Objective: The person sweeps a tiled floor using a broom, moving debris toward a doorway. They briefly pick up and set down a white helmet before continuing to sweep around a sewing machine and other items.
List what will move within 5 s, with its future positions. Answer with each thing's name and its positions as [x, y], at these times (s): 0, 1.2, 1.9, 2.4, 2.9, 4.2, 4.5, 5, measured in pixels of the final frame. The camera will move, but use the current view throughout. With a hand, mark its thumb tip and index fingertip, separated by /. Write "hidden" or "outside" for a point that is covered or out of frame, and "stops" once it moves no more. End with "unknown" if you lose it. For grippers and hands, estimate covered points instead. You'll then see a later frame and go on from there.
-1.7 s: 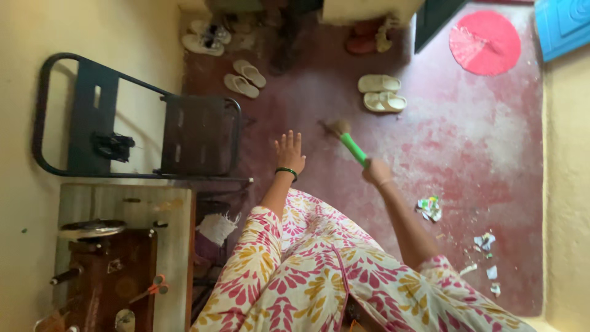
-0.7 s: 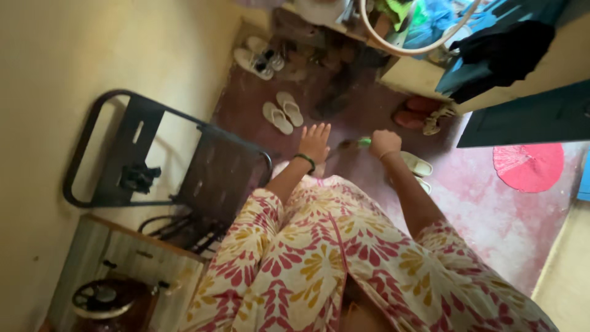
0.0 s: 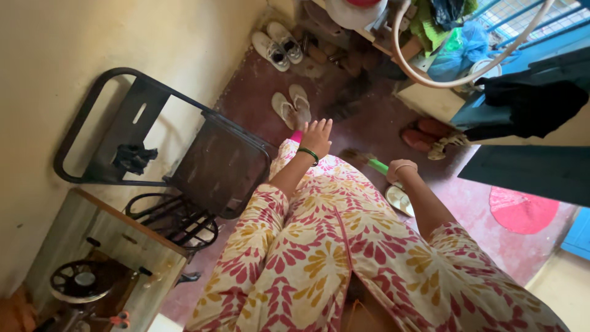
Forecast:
grass broom with green handle: [372, 162] [242, 89] [301, 151] [251, 120] [304, 179] [317, 216] [347, 218] [348, 202]
left hand: [330, 144]/[329, 120] [291, 150]/[282, 134] [275, 173]/[273, 157] [262, 191]/[264, 178] [274, 197]/[275, 184] [320, 231]/[322, 227] outside outside
right hand: [394, 180]/[393, 176] [286, 104]/[280, 96] [339, 182]/[340, 178] [280, 171]/[285, 170] [309, 218]/[311, 211] [313, 251]/[317, 244] [331, 255]/[338, 247] [338, 229]/[339, 226]

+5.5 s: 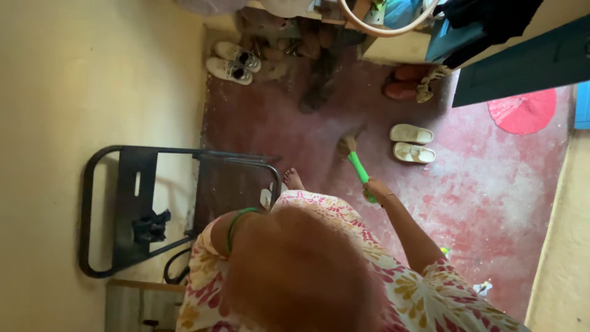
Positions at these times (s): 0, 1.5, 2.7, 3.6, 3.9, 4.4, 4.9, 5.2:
grass broom with green handle: [354, 160] [231, 33] [179, 27] [217, 22] [220, 24] [226, 32] [249, 52] [244, 69]
left hand: [340, 235]/[367, 238] [240, 46]/[232, 28] [193, 36]/[183, 25] [226, 36]/[218, 20] [226, 35]/[222, 25] [251, 43]/[253, 31] [288, 66]/[289, 62] [299, 82]/[299, 79]
right hand: [361, 184]/[360, 182] [226, 29]/[223, 22] [171, 24]/[159, 19] [210, 21]/[200, 12] [207, 27]/[208, 19] [247, 34]/[250, 24] [282, 55]/[286, 42] [300, 92]/[296, 65]

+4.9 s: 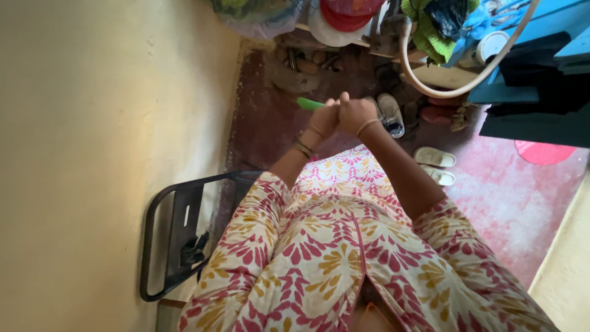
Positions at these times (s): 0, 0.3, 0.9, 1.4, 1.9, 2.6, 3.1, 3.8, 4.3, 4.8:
grass broom with green handle: [305, 103] [293, 111] [296, 74] [293, 105] [285, 157] [298, 159] [262, 125] [269, 108] [291, 152] [335, 169]
left hand: [339, 117]/[341, 113] [347, 129]/[346, 125] [312, 160]/[306, 148] [304, 167]/[297, 157] [297, 172]/[288, 159] [284, 213]/[274, 203] [282, 210]/[273, 199] [270, 199]/[260, 189] [285, 193]/[277, 182] [305, 189]/[300, 177]
right hand: [341, 116]/[346, 103] [348, 141]/[346, 113] [343, 108]/[338, 92] [351, 131]/[342, 119] [324, 185]/[328, 187] [316, 196]/[318, 202] [286, 159]/[285, 152] [291, 144]/[290, 139] [308, 215]/[311, 203] [341, 221]/[345, 212]

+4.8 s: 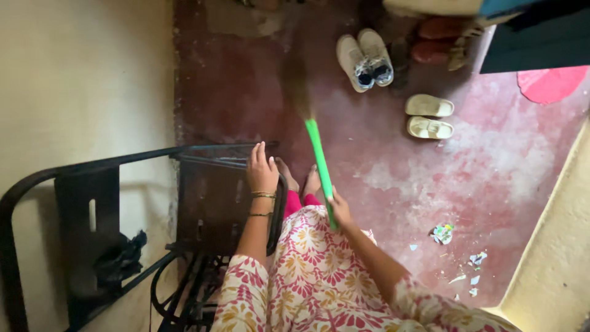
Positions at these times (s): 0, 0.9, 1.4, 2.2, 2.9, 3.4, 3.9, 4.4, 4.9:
grass broom with green handle: [312, 128] [356, 167] [324, 167] [364, 181] [419, 194] [325, 226] [412, 250] [335, 253] [424, 260]
left hand: [271, 158]/[262, 142] [322, 159]/[313, 144] [307, 149]/[298, 134] [302, 151]/[292, 136] [327, 176]/[318, 157] [300, 206]/[293, 190] [322, 223]/[320, 207] [353, 229]/[355, 212] [349, 227]/[350, 211]
right hand: [327, 196]/[331, 183] [380, 231]/[377, 222] [358, 252]/[360, 232] [386, 262]/[393, 244] [409, 260]/[414, 247] [362, 274]/[359, 255] [396, 286]/[400, 276] [358, 302]/[356, 287] [399, 296]/[405, 289]

